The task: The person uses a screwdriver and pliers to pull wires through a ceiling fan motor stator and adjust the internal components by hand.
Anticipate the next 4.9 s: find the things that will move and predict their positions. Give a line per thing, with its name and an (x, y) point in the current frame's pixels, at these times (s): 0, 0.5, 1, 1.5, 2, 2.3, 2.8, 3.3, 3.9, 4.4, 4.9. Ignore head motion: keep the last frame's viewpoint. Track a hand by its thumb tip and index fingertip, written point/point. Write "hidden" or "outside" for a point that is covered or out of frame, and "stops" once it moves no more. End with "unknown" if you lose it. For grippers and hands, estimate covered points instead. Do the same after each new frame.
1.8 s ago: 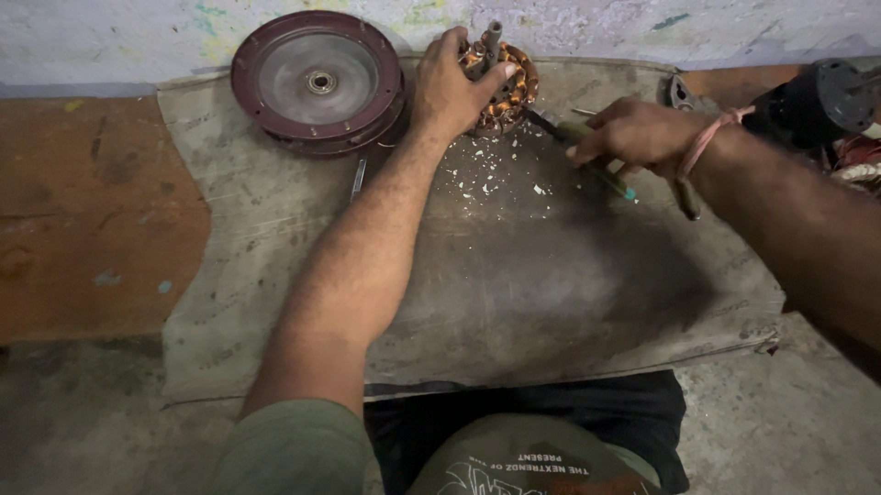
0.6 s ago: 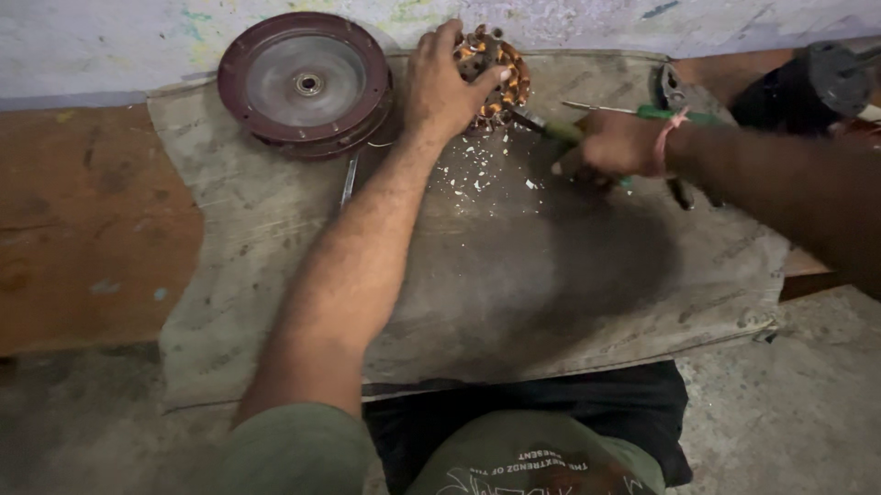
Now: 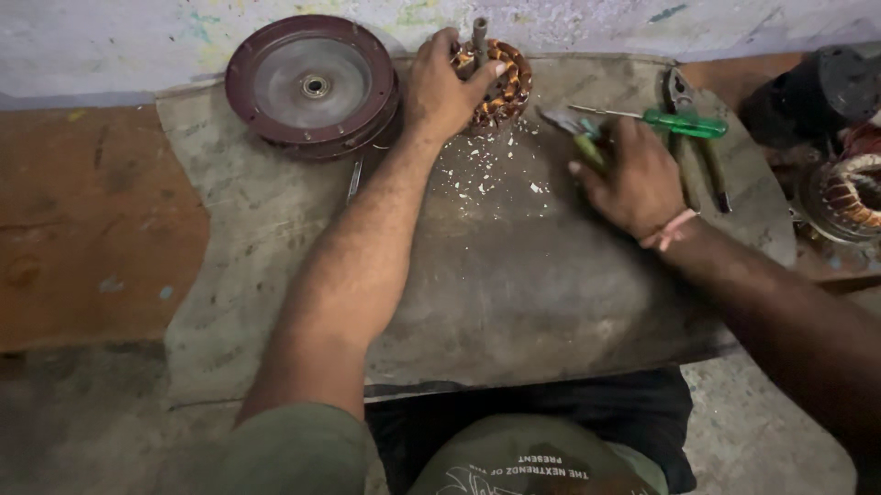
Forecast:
cutting pliers with olive, teal-tipped handles: (588, 144) (605, 170) stops
right hand: (576, 167)/(608, 133) (560, 130)/(565, 88) (526, 116)/(516, 104) (521, 109)/(511, 97) (528, 102)/(517, 96) (524, 98)/(514, 80) (528, 76)/(523, 66) (538, 119)/(526, 94) (538, 123)/(516, 94) (513, 130)/(514, 101) (510, 111)/(515, 88)

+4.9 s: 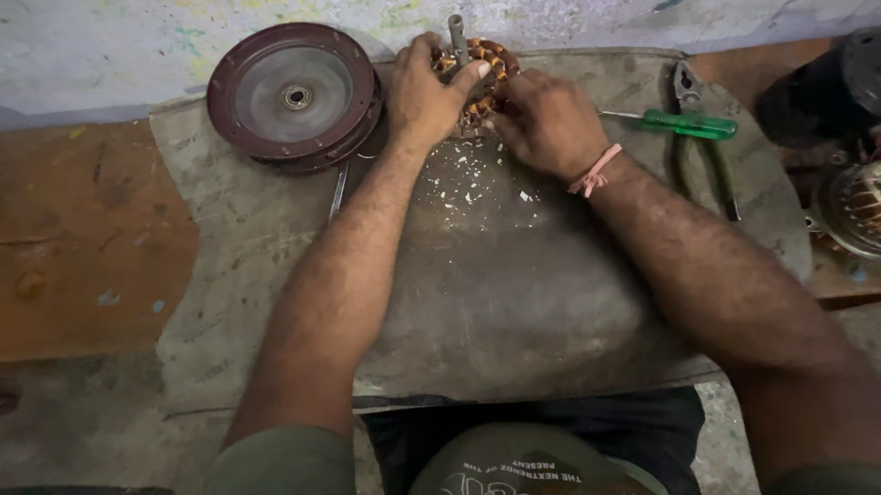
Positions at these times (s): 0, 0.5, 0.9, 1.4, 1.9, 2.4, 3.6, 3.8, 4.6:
left hand: (483, 67)/(433, 36) (481, 65)/(434, 37) (483, 68)/(434, 40) (483, 65)/(430, 37) (480, 67)/(431, 37) (481, 68)/(432, 39) (486, 69)/(428, 57) (485, 69)/(429, 59) (485, 68)/(421, 54)
right hand: (498, 121)/(503, 97) (494, 112)/(502, 89) (496, 96)/(498, 70) (500, 110)/(517, 96) (565, 45)/(570, 41) (514, 93)/(518, 82) (493, 124)/(508, 111) (495, 120)/(499, 102) (497, 105)/(516, 101)

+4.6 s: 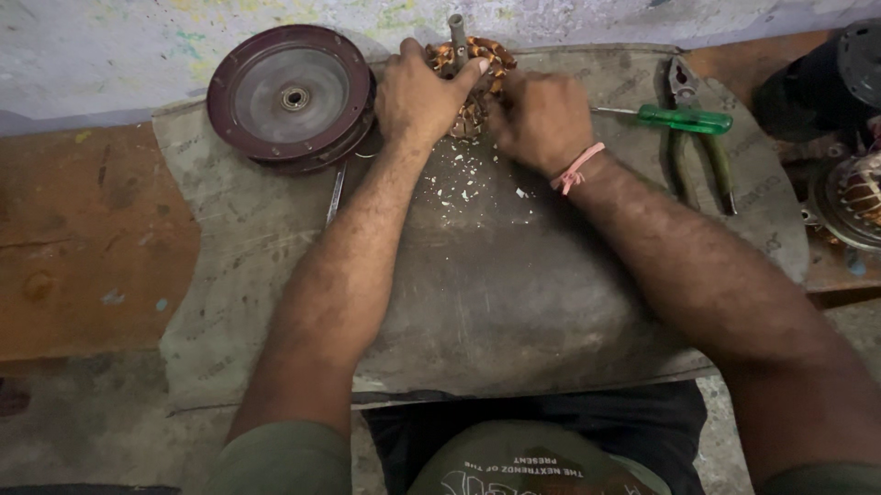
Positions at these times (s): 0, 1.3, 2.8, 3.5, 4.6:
cutting pliers with olive, teal-tipped handles: hidden (598, 181) (570, 151) stops
left hand: (481, 68)/(417, 54) (487, 75)/(444, 23) (484, 79)/(422, 26) (485, 87)/(429, 38) (483, 87)/(427, 43)
right hand: (493, 104)/(512, 100) (571, 189)/(592, 145) (560, 165)/(581, 165) (549, 155)/(568, 154) (549, 159)/(562, 160)

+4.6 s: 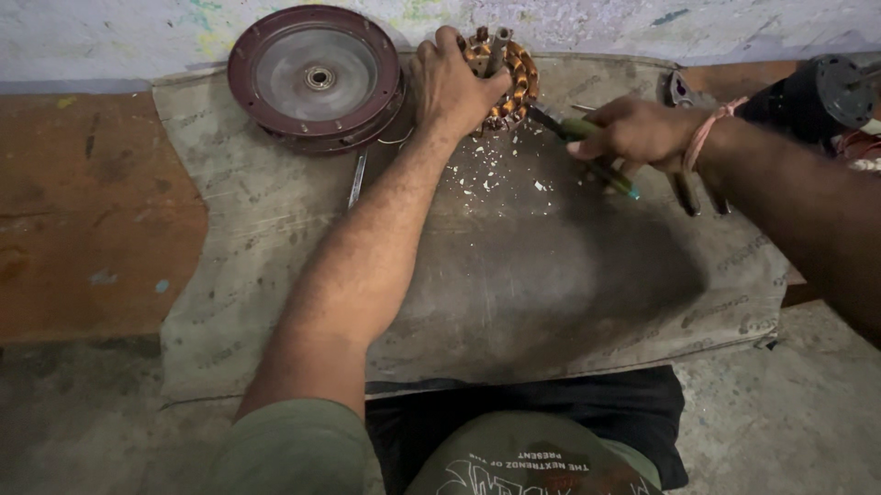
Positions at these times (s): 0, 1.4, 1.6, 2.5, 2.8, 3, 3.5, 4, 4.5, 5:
cutting pliers with olive, teal-tipped handles: (582, 143) (583, 143) (582, 139) (586, 130) (580, 139) (580, 141) (581, 144) (617, 161) (623, 163) (623, 163)
right hand: (570, 149)/(576, 154) (569, 171)/(589, 162) (573, 165)/(591, 160) (570, 130)/(584, 145) (573, 157)/(590, 168) (574, 165)/(590, 178) (573, 172)/(596, 148) (610, 181)/(625, 147) (531, 137)/(538, 92) (526, 148)/(536, 98)

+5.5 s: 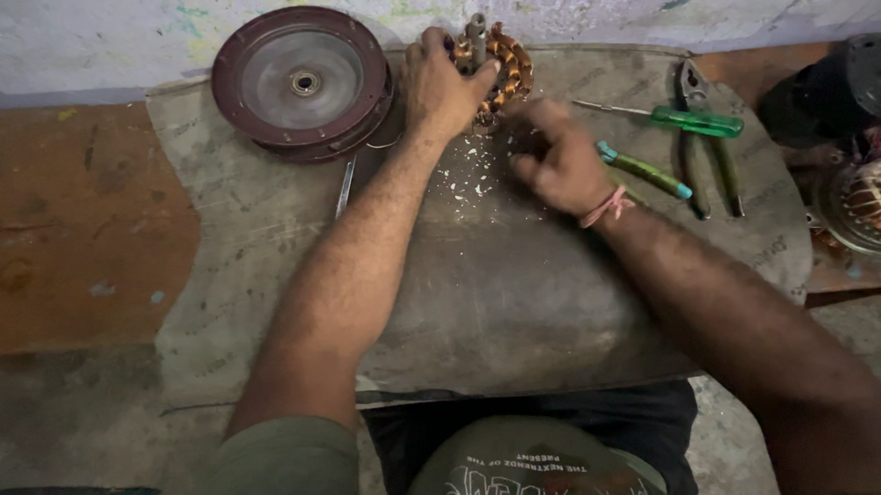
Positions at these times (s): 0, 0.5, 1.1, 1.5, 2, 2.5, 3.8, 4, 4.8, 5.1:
right hand: (520, 169)/(507, 116) (529, 144)/(527, 87) (532, 152)/(518, 105) (533, 105)/(520, 93) (529, 100)/(516, 92) (545, 80)/(554, 70) (541, 116)/(539, 82) (533, 133)/(525, 92) (528, 145)/(515, 99) (543, 119)/(545, 88)

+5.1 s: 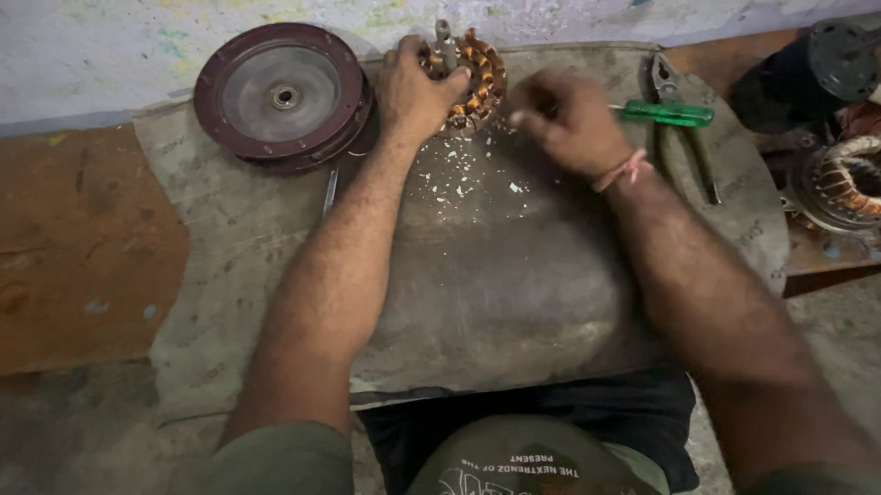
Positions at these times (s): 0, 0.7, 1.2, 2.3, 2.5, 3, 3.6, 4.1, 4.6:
copper-wound fan stator with shaft: (461, 81) (466, 79) (464, 79) (457, 57) (461, 52) (467, 60) (474, 72) (469, 86) (468, 86)
cutting pliers with olive, teal-tipped handles: (617, 173) (617, 173) (617, 173) (617, 173) (617, 173) (617, 173) (617, 173) (617, 173) (577, 186)
green-handled screwdriver: (633, 110) (584, 109) (584, 104) (588, 99) (576, 102) (578, 101) (567, 110) (657, 141) (657, 141)
left hand: (464, 75)/(416, 36) (466, 72)/(418, 40) (466, 72)/(416, 41) (463, 50)/(405, 24) (465, 44)/(403, 21) (472, 53)/(413, 27) (476, 61)/(424, 43) (474, 74)/(430, 34) (473, 74)/(431, 40)
right hand: (518, 120)/(519, 89) (540, 120)/(534, 102) (529, 119)/(531, 110) (539, 96)/(540, 96) (538, 92)/(541, 88) (546, 87)/(547, 89) (532, 106)/(542, 102) (589, 98)/(593, 83) (585, 195)/(598, 143)

